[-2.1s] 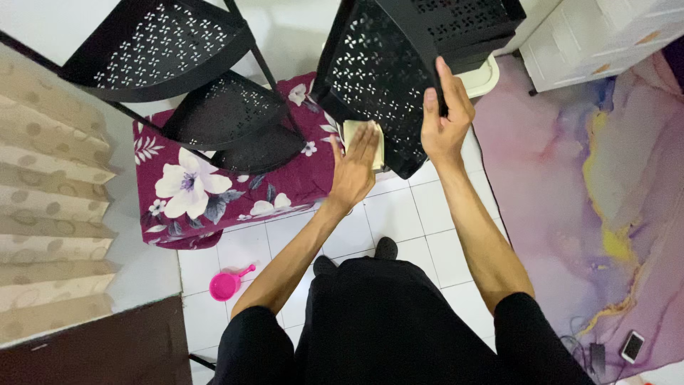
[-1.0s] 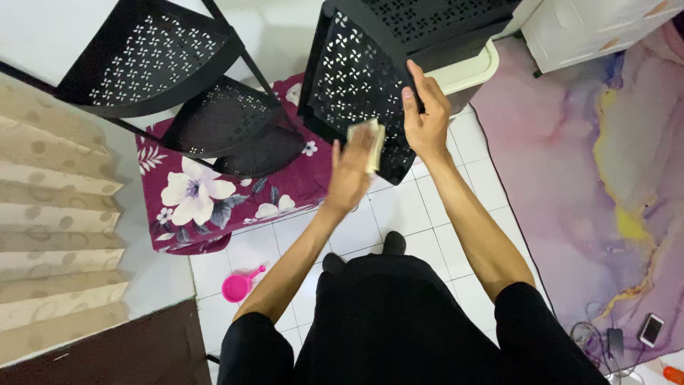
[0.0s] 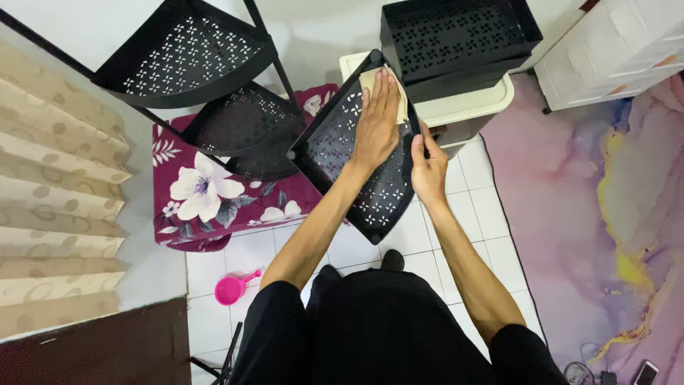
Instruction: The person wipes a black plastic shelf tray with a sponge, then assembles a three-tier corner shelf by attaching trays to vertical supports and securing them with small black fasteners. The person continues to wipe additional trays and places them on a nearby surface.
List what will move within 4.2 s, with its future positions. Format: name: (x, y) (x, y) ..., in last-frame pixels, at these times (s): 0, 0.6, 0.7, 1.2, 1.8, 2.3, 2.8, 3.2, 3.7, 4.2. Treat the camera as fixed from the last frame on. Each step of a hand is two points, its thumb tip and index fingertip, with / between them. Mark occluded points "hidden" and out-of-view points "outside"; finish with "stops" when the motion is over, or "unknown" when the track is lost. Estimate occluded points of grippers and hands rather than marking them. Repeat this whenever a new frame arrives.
black perforated corner tray: (355, 150) (366, 154) (372, 155) (379, 133) (371, 126) (420, 158) (421, 174) (401, 173) (364, 155) (305, 147)
pale yellow sponge: (385, 94) (392, 146) (365, 111) (328, 148) (375, 209) (334, 131) (356, 100) (357, 91) (349, 88) (349, 88)
left hand: (389, 118)/(391, 75) (375, 160)/(398, 135) (348, 134)/(362, 100) (329, 166)/(328, 138) (379, 228)/(382, 220) (331, 141)/(327, 133) (351, 110)/(350, 97) (346, 92)/(338, 71) (345, 201)/(317, 185) (261, 203)/(250, 173)
right hand: (416, 136)/(418, 118) (430, 134)/(420, 126) (427, 133)/(417, 124) (431, 119)/(427, 106) (432, 120)/(430, 108) (474, 154)/(473, 143) (468, 167)/(464, 164) (448, 166)/(440, 162) (414, 160)/(413, 154) (377, 121)/(399, 92)

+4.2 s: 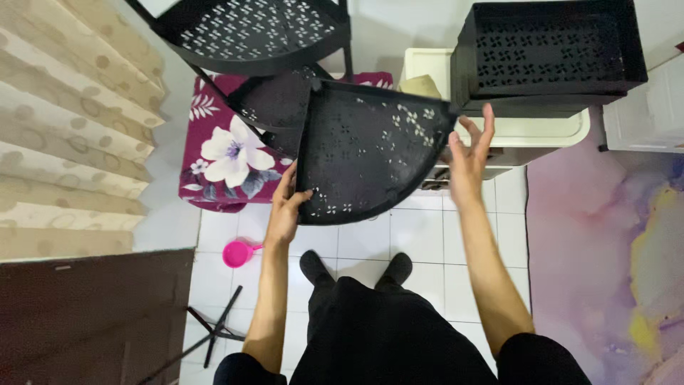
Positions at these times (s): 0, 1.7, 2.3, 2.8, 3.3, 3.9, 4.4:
black perforated corner tray: (366, 148) outside outside outside outside outside outside
left hand: (307, 196)/(300, 161) outside outside outside outside outside outside
right hand: (451, 137)/(481, 110) outside unknown

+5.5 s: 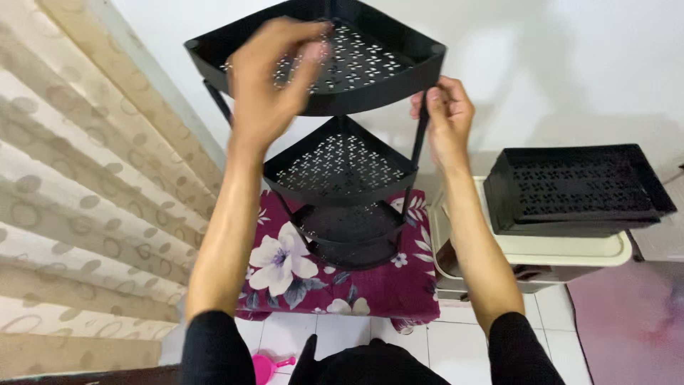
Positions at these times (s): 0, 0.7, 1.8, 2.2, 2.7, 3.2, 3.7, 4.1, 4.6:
black perforated corner tray: (326, 59) (345, 63) (376, 48) (433, 136) (438, 208) (436, 218) (429, 153) (412, 123) (437, 158)
black tiered corner shelf frame: (342, 187) (342, 187) (321, 178) (300, 202) (283, 242) (287, 243) (294, 211) (296, 196) (308, 204)
left hand: (314, 57)/(315, 39) (248, 92)/(243, 63) (279, 104)/(292, 102) (342, 142)/(344, 127) (369, 202)/(370, 186) (373, 205)/(373, 193) (365, 177)/(359, 166) (357, 189)/(350, 180) (385, 234)/(377, 224)
right hand: (432, 91)/(427, 82) (256, 84)/(248, 41) (333, 62)/(320, 30) (439, 147)/(454, 137) (441, 198)/(449, 166) (425, 198)/(430, 177) (421, 159)/(432, 130) (408, 167)/(419, 145) (477, 167)/(458, 151)

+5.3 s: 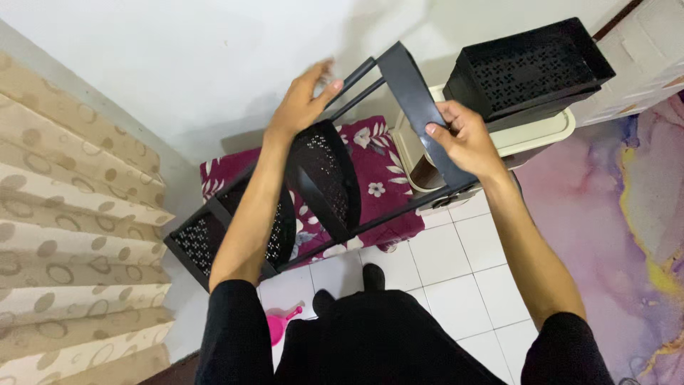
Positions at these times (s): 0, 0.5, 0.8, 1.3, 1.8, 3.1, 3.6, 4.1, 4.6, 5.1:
black perforated corner tray: (425, 115) (407, 102) (397, 101) (409, 127) (395, 85) (403, 23) (410, 9) outside outside outside
black tiered corner shelf frame: (294, 198) (281, 175) (278, 153) (287, 175) (277, 164) (296, 151) (295, 136) (341, 145) (342, 129) (275, 123)
left hand: (338, 80)/(331, 61) (336, 98)/(332, 98) (336, 116)/(332, 111) (349, 115)/(354, 97) (345, 98)/(346, 85) (307, 54)/(306, 45) (315, 28)/(312, 33) (308, 59)/(312, 55) (302, 68)/(306, 60) (329, 66)/(324, 50)
right hand: (428, 128)/(425, 112) (414, 140)/(416, 126) (404, 151)/(409, 143) (386, 98)/(388, 75) (378, 76)/(375, 56) (336, 7)/(349, 16) unknown

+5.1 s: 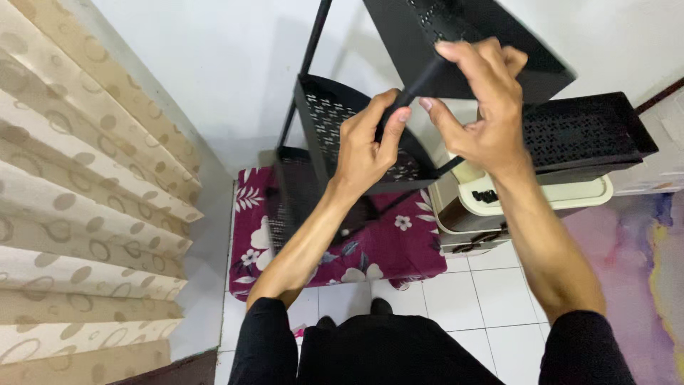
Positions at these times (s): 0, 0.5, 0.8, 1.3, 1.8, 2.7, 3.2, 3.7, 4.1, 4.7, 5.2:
black perforated corner tray: (470, 37) (456, 48) (447, 33) (434, 35) (472, 57) (462, 159) (466, 184) (462, 178) (470, 74) (354, 66) (367, 81)
black tiered corner shelf frame: (342, 155) (309, 146) (311, 155) (327, 184) (335, 184) (315, 214) (327, 230) (323, 236) (339, 185) (380, 160) (349, 171)
left hand: (405, 113)/(401, 97) (414, 126)/(408, 103) (412, 121)/(402, 98) (267, 59)/(253, 28) (375, 67)/(374, 45) (413, 162)/(410, 148) (428, 193)/(424, 178) (424, 184)/(419, 169) (303, 56)/(305, 60) (325, 140)/(330, 120) (415, 178)/(406, 161)
right hand: (424, 107)/(441, 56) (432, 120)/(466, 70) (423, 73)/(447, 58) (500, 61)/(501, 63) (544, 109)/(536, 102) (453, 139)/(461, 126) (457, 176)/(454, 163) (446, 172)/(451, 151) (486, 140)/(533, 111) (441, 95)/(448, 102) (422, 99)/(423, 82)

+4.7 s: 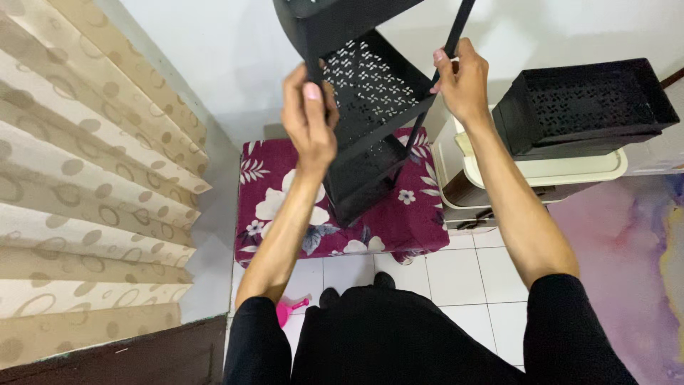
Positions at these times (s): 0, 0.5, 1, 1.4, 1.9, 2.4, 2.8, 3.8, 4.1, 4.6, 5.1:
black perforated corner tray: (342, 16) (358, 35) (378, 17) (401, 15) (374, 30) (364, 15) (363, 14) hidden hidden hidden hidden
black tiered corner shelf frame: (372, 118) (344, 133) (365, 130) (369, 131) (365, 126) (366, 129) (366, 133) (359, 129) stops
left hand: (311, 88)/(316, 69) (403, 130)/(395, 114) (314, 83)/(319, 85) (272, 53)/(258, 34) (269, 59)/(268, 64) (275, 78)/(275, 84) (279, 84)/(265, 70) (433, 244)/(421, 208) (473, 275)/(468, 252) (515, 242)/(508, 234) (516, 209)/(510, 202)
right hand: (435, 51)/(443, 60) (417, 57)/(418, 40) (398, 147)/(402, 133) (474, 111)/(462, 128) (493, 56)/(477, 84) (478, 64)/(465, 91) (469, 72)/(458, 82) (458, 240)/(473, 210) (515, 263)/(521, 249) (556, 211)/(559, 204) (509, 187)/(515, 178)

